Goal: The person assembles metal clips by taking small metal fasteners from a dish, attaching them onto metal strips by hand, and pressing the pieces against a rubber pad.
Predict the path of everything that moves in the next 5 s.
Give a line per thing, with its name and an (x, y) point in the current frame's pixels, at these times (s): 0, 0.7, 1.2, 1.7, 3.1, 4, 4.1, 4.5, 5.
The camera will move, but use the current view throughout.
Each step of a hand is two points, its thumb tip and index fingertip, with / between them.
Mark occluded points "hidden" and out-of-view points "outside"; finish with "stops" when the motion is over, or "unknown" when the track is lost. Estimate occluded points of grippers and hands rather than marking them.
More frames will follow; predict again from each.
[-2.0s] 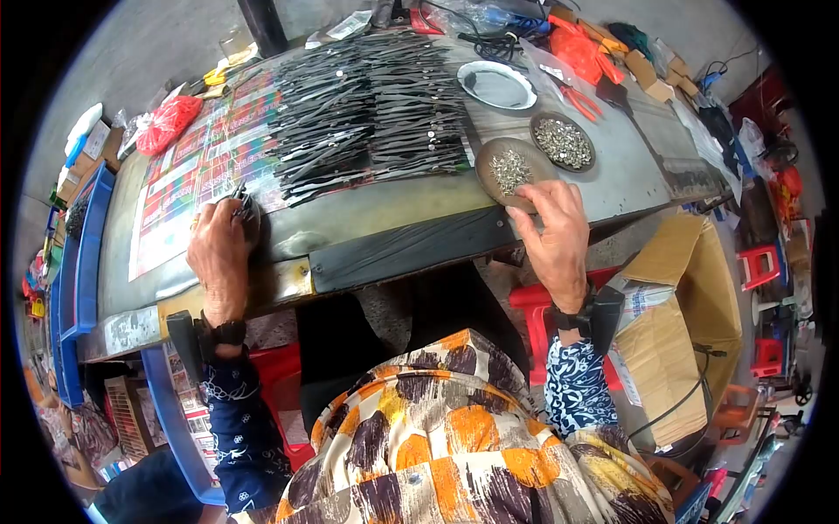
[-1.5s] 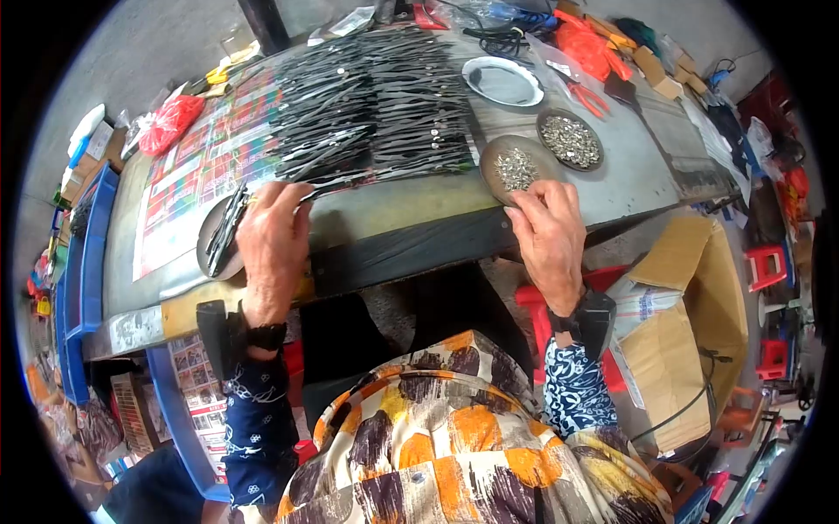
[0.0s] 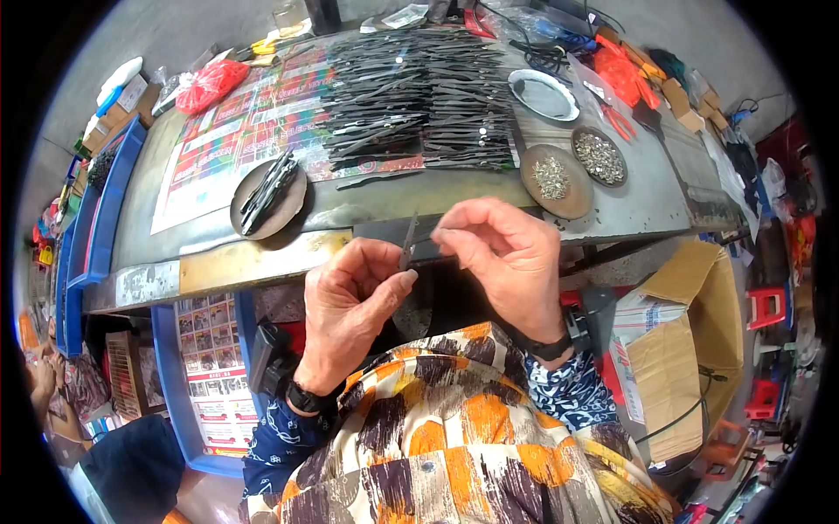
dark metal strip clip: (409, 244) (411, 250) (417, 250) (419, 255) (448, 219) (448, 236) (446, 238) (430, 250) (416, 256)
left hand: (410, 276)/(403, 265) (417, 289)/(406, 273) (423, 285)/(412, 269) (423, 284)/(414, 263) (437, 243)/(447, 222) (441, 258)/(445, 233) (431, 259)/(439, 236) (417, 270)/(424, 242) (409, 275)/(412, 249)
right hand: (446, 236)/(448, 224) (423, 226)/(424, 219) (429, 225)/(433, 218) (423, 224)/(417, 222) (596, 185)/(598, 170) (600, 176)/(602, 175) (597, 174)/(599, 174) (441, 252)/(447, 238) (421, 258)/(431, 242)

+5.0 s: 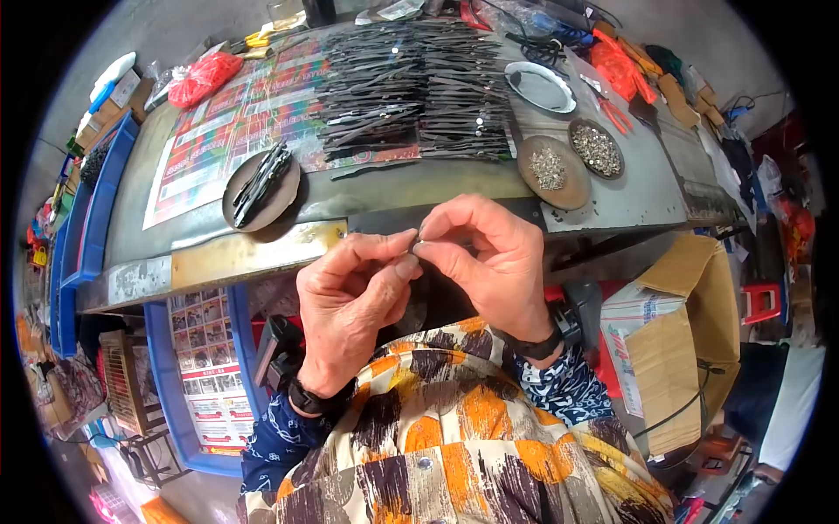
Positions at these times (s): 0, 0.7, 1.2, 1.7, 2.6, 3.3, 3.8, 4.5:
dark metal strip clip: (413, 245) (416, 242) (410, 234) (413, 234) (394, 230) (407, 224) (406, 231) (405, 242)
left hand: (406, 265)/(409, 238) (401, 265)/(407, 237) (397, 260)/(403, 232) (397, 263)/(403, 235) (374, 254)/(391, 230) (392, 234)/(407, 213) (396, 233)/(399, 231) (397, 252)/(401, 243)
right hand: (418, 247)/(429, 231) (428, 248)/(437, 232) (416, 240)/(433, 189) (424, 219)/(448, 194) (474, 198)/(488, 211) (469, 202)/(485, 211) (466, 204)/(483, 211) (404, 254)/(419, 243)

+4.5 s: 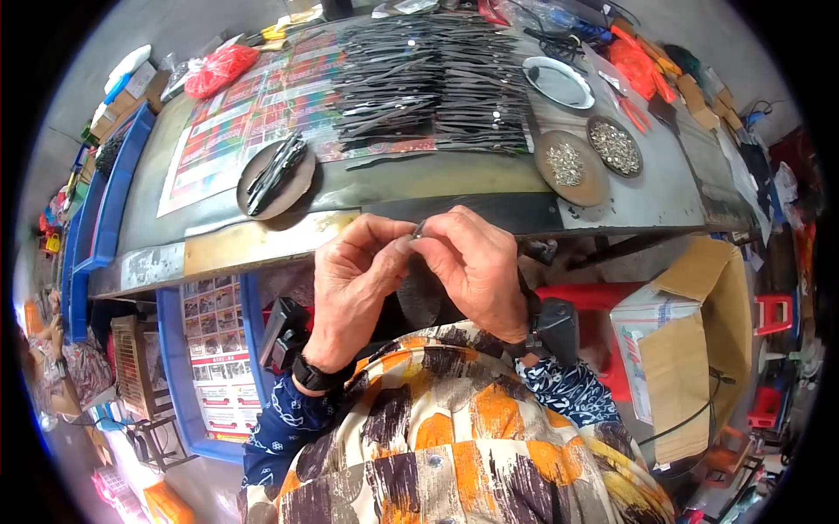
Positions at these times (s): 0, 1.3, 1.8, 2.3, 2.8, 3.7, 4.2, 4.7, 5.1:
dark metal strip clip: (417, 232) (302, 140) hidden hidden hidden hidden hidden hidden hidden
dark metal strip clip: (387, 160) (387, 160) (407, 154) (416, 151) (420, 219) (427, 230) (433, 230) (453, 234) (455, 218)
left hand: (409, 242)/(413, 234) (295, 161)/(298, 153) (388, 156)/(393, 147) (401, 158)/(406, 147) (414, 232)/(421, 220) (422, 253)/(426, 222) (424, 258)/(431, 222) (445, 250)/(453, 220) (444, 236)/(463, 213)
right hand: (416, 244)/(432, 233) (561, 200)/(572, 181) (562, 198)/(570, 190) (552, 192)/(559, 190) (456, 224)/(455, 211) (446, 227)/(449, 211) (444, 225)/(453, 206) (469, 227)/(464, 222) (620, 177)/(619, 173)

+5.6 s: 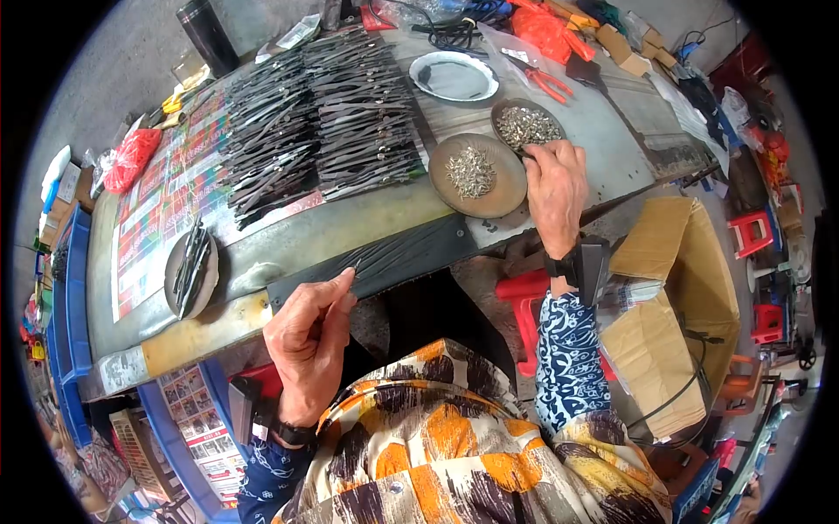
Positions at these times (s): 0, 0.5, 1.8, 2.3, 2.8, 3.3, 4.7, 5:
dark metal strip clip: (353, 274) (349, 289) (334, 316) (325, 317) (320, 307) (320, 310) hidden (306, 288)
left hand: (346, 300)/(348, 279) (339, 319)/(343, 290) (324, 344)/(326, 316) (319, 340)/(321, 316) (313, 337)/(313, 312) (312, 342)/(313, 317) (344, 280)/(354, 254) (303, 303)/(305, 280)
right hand: (531, 162)/(531, 149) (519, 151)/(522, 149) (340, 321)/(349, 295) (338, 326)/(339, 312) (320, 323)/(327, 286) (324, 284)/(341, 234) (365, 255)/(386, 259) (365, 259)/(387, 263)

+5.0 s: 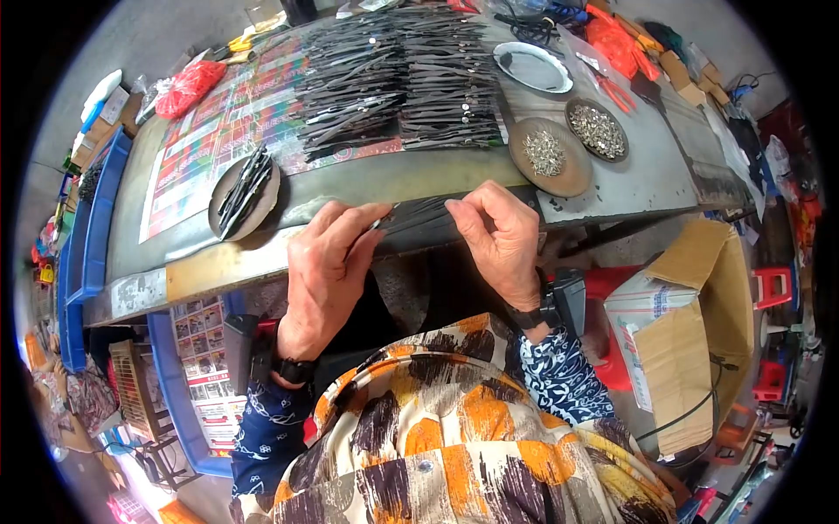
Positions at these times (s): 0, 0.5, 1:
dark metal strip clip: (383, 220) (435, 210) (378, 241)
left hand: (374, 236)/(385, 210) (418, 224)/(422, 224) (373, 249)/(371, 243)
right hand: (449, 204)/(468, 212) (450, 206)/(470, 213) (434, 237)/(446, 226)

